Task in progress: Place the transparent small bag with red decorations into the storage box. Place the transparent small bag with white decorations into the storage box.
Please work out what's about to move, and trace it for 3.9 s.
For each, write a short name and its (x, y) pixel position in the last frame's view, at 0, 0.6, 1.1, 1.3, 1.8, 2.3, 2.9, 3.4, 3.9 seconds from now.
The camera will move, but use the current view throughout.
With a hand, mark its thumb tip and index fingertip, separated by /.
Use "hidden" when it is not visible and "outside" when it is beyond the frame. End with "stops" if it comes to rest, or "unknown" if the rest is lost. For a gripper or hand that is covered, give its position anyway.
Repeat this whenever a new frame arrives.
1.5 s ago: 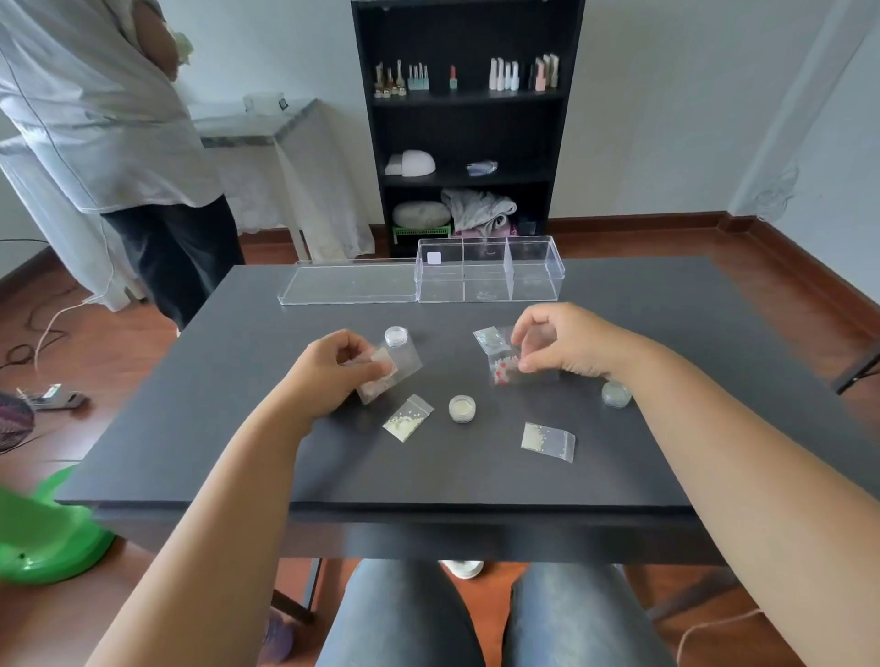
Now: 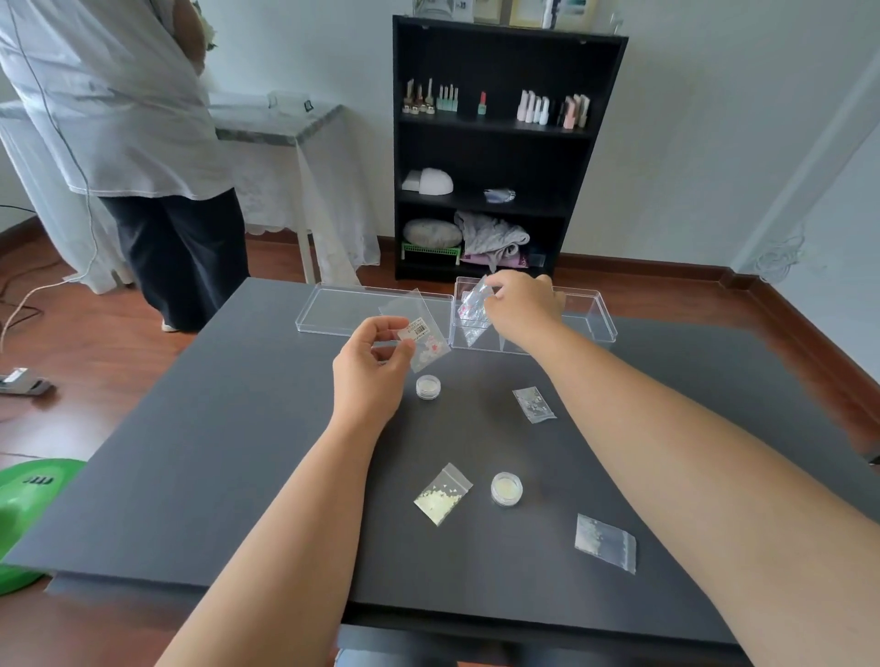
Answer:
clear bag with red decorations: (474, 311) (469, 317) (479, 329) (479, 329) (479, 329) hidden hidden hidden hidden
clear labelled bag with decorations: (419, 334) (421, 334) (464, 287) (475, 300) (486, 314) (479, 326) stops
clear bag with pinkish decorations: hidden hidden hidden (678, 419) (678, 419) (678, 419) (654, 418) (646, 388) (502, 282)
left hand: (409, 337)/(408, 321) (411, 339)/(411, 323) (455, 290)/(441, 254) (459, 294)/(469, 271) (471, 311)/(480, 304) (486, 303)/(458, 329) (464, 329)/(457, 298) (451, 325)/(453, 304) (447, 327)/(452, 308)
right hand: (496, 295)/(481, 282) (491, 289)/(482, 286) (535, 312)/(531, 299) (534, 312)/(531, 304) (538, 317)/(534, 303) (539, 317)/(532, 304) (651, 418)/(645, 390) (637, 395)/(635, 383) (492, 288)/(493, 263)

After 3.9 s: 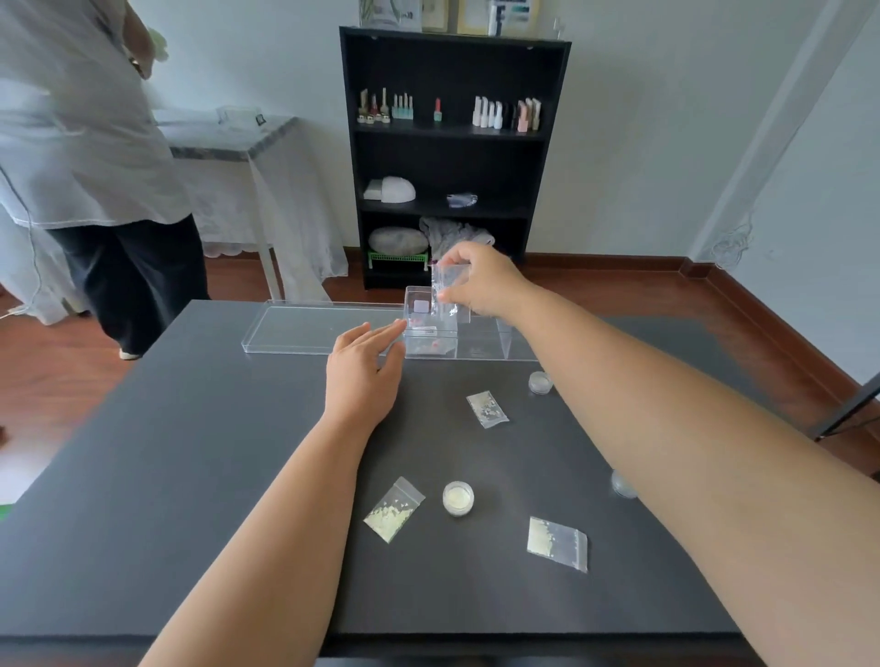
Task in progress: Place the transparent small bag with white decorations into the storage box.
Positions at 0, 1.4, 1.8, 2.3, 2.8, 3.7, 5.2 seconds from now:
clear bag with pinkish decorations: (448, 289) (429, 334) stops
small bag with silver decorations: (487, 408) (483, 407) (477, 408) (493, 416) (515, 350) (484, 335) hidden
small bag with white decorations: (393, 509) (393, 509) (395, 503) (383, 507) (410, 402) (447, 306) (478, 342)
left hand: (395, 338)/(400, 318) (397, 394)/(415, 393) (407, 521)/(411, 474) (384, 527)/(392, 500) (412, 397)/(422, 403) (448, 300)/(456, 301) (458, 350)/(460, 330)
right hand: (438, 296)/(437, 271) (485, 423)/(470, 388) (491, 430)/(462, 391) (490, 433)/(490, 417) (518, 349)/(513, 343) (489, 310)/(467, 313) (556, 561)/(557, 508)

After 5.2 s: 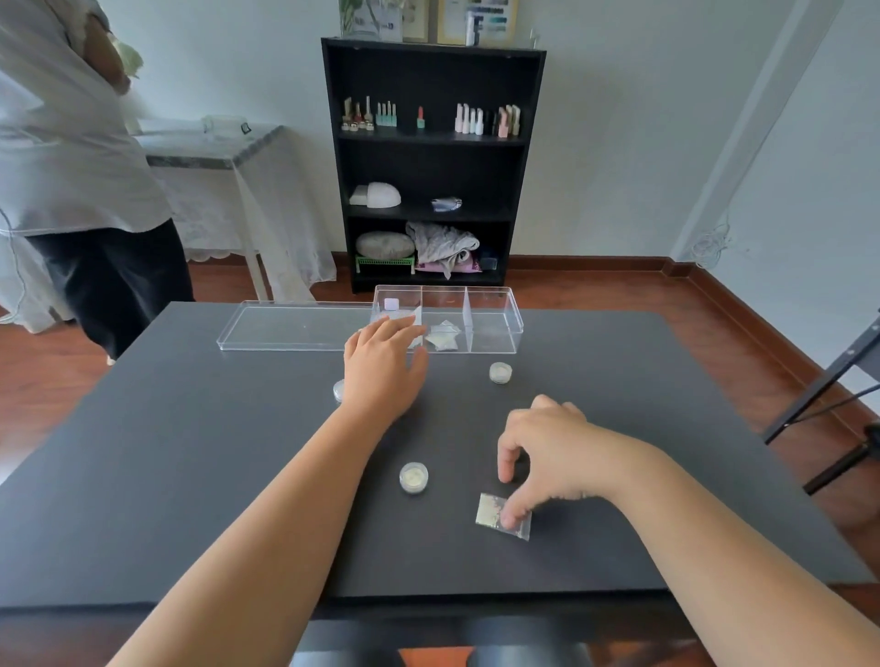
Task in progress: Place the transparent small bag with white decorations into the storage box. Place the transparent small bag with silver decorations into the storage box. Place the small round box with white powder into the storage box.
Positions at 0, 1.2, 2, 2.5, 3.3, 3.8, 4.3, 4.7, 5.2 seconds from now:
small bag with white decorations: (503, 516) (496, 499) (452, 310) (449, 338) stops
small round box of white powder: (414, 477) (414, 477) (414, 477) (414, 477) (414, 477) (432, 423) (450, 325) (456, 317) (482, 306)
small round clear box: (570, 461) (570, 461) (570, 461) (570, 461) (571, 460) (529, 337) (498, 326) (502, 337) (501, 338)
left hand: (420, 343)/(423, 324) (418, 369)/(424, 340) (416, 370)/(425, 342) (416, 371)/(424, 343) (440, 496)/(453, 457) (435, 428)/(452, 417) (462, 337)/(464, 320) (462, 326)/(465, 306) (486, 309)/(490, 291)
right hand: (498, 530)/(505, 485) (497, 504)/(492, 498) (463, 293)/(438, 301) (465, 303)/(444, 304) (562, 483)/(547, 454) (517, 346)/(518, 333) (482, 328)/(489, 323) (477, 334)/(504, 334) (515, 300)/(508, 312)

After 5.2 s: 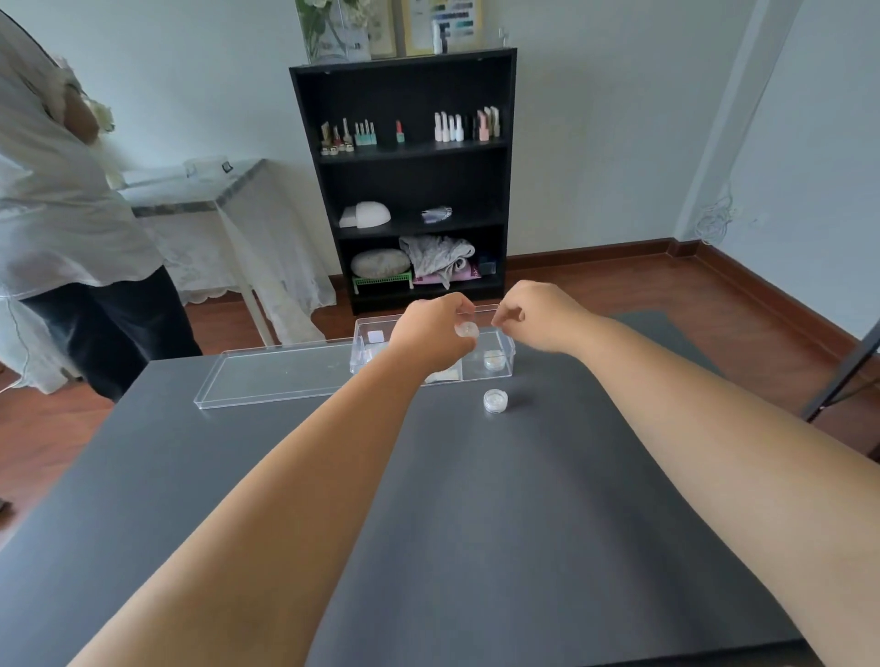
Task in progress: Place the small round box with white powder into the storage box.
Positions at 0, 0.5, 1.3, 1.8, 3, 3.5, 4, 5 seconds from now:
small round box of white powder: (467, 331) (473, 360) (473, 362) (473, 362) (473, 362) (473, 362) (473, 362) hidden
small round box of white powder: hidden hidden hidden hidden (378, 395) (456, 309) (464, 322) (474, 361)
small round box of white powder: (495, 400) (495, 400) (495, 400) (495, 400) (508, 356) (490, 324) (482, 342) (496, 355)
left hand: (471, 334)/(475, 314) (479, 368)/(471, 349) (471, 325)/(487, 325) (355, 389)/(373, 384) (403, 402)/(400, 386) (459, 315)/(466, 296) (468, 325)/(469, 311) (474, 342)/(488, 351)
right hand: (503, 320)/(498, 333) (513, 329)/(496, 328) (519, 329)/(507, 308) (512, 388)/(514, 377) (505, 366)/(510, 361) (482, 332)/(479, 331) (488, 329)/(480, 336) (504, 330)/(491, 326)

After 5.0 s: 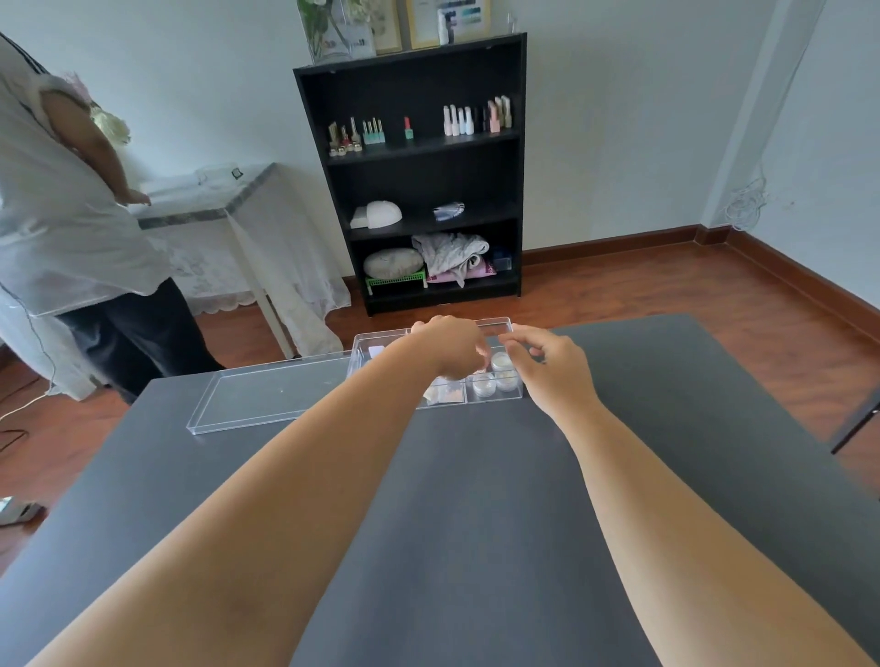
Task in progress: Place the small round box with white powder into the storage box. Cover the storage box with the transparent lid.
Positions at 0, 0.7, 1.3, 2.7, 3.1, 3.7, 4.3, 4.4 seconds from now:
transparent rectangular lid: (270, 392) (270, 392) (267, 403) (408, 409) (419, 374) (417, 349) (415, 355) (408, 370)
left hand: (479, 354)/(495, 363) (448, 333)/(476, 331) (231, 455)/(239, 433) (321, 387)/(297, 369) (355, 355)/(339, 316) (360, 343)/(363, 328) (377, 356)/(375, 333) (398, 358)/(390, 327)
right hand: (511, 342)/(498, 337) (515, 342)/(503, 341) (545, 365)/(526, 361) (514, 402)/(511, 386) (533, 366)/(532, 367) (517, 351)/(514, 327) (515, 360)/(503, 333) (502, 359)/(493, 329)

